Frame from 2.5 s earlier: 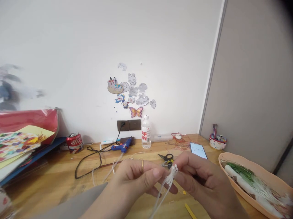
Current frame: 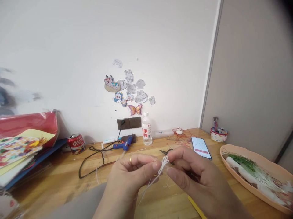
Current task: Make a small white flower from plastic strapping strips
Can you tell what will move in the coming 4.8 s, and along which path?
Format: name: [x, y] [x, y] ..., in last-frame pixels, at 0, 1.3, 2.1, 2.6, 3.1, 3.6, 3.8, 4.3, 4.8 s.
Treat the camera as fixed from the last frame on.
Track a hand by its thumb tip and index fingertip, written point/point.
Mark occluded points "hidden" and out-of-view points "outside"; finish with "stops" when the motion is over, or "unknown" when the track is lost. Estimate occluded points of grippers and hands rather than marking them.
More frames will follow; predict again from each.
white folded strapping strip bundle: [163, 164] [170, 180] [171, 187] [167, 191] [169, 197] [169, 193] [167, 188] [168, 188] [166, 178]
left hand: [163, 160]/[159, 166] [168, 173]/[164, 179] [171, 177]/[165, 180] [176, 184]/[161, 174] [175, 191]/[173, 183] [174, 185]/[172, 185] [172, 179]/[168, 178] [172, 181]/[167, 181] [168, 171]/[161, 172]
right hand: [168, 165]/[166, 168] [169, 179]/[171, 188] [177, 178]/[176, 188] [180, 171]/[182, 178] [176, 179]/[176, 187] [174, 170]/[171, 170] [177, 177]/[177, 181] [179, 172]/[176, 179] [175, 169]/[177, 181]

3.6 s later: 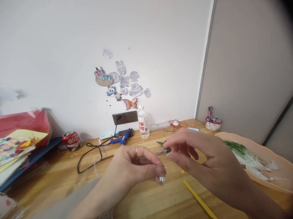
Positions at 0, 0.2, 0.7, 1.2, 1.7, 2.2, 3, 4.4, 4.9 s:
white folded strapping strip bundle: [162, 178] [161, 174] [161, 174] [159, 165] [159, 160] [154, 155] [157, 156] [155, 159] [159, 157]
left hand: [167, 171]/[165, 170] [166, 165]/[161, 164] [165, 167]/[160, 167] [161, 158]/[154, 159] [155, 158]/[153, 162] [144, 164]/[158, 163] [144, 167]/[155, 166] unknown
right hand: [167, 156]/[164, 157] [170, 163]/[170, 167] [172, 158]/[170, 164] [168, 156]/[170, 167] [164, 163]/[161, 162] [160, 167]/[159, 159] [163, 158]/[155, 154] [162, 160]/[153, 155] [169, 157]/[163, 161]

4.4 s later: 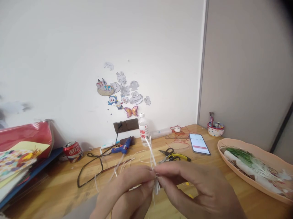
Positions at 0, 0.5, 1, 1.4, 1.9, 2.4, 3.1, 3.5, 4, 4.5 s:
white folded strapping strip bundle: [156, 176] [159, 175] [159, 175] [158, 166] [157, 170] [157, 170] [160, 174] [162, 180] [162, 178] [168, 191]
right hand: [163, 178]/[153, 173] [170, 174]/[164, 179] [176, 179]/[171, 180] [169, 179]/[165, 183] [159, 182]/[156, 175] [160, 175]/[158, 191] [166, 168]/[165, 181] [169, 171]/[174, 187] [169, 168]/[164, 176] [168, 173]/[166, 181]

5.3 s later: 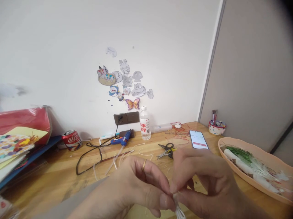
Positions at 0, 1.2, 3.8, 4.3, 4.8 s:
white folded strapping strip bundle: [179, 208] [169, 179] [171, 189] [171, 187] [188, 167]
left hand: [173, 206]/[173, 193] [170, 180]/[163, 180] unknown
right hand: [172, 186]/[175, 200] [177, 178]/[182, 193] [181, 179]/[171, 181] [181, 180]/[176, 182] [193, 170]/[195, 175]

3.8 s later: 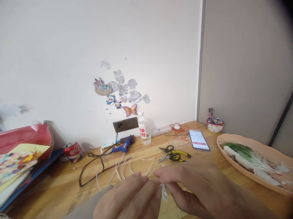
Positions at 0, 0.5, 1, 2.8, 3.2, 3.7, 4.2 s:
white folded strapping strip bundle: [164, 190] [164, 188] [178, 168] [143, 168] [145, 164] [149, 169] [155, 173]
smartphone: [199, 139] [199, 139] [199, 139] [199, 139] [199, 140] [203, 134] [201, 136]
right hand: [173, 179]/[163, 183] [174, 181]/[168, 183] [184, 170]/[184, 175] unknown

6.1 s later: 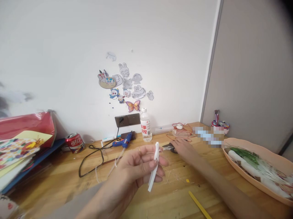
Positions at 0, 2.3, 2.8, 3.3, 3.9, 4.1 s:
white folded strapping strip bundle: [155, 161] [165, 167] [163, 174] [165, 176] hidden hidden

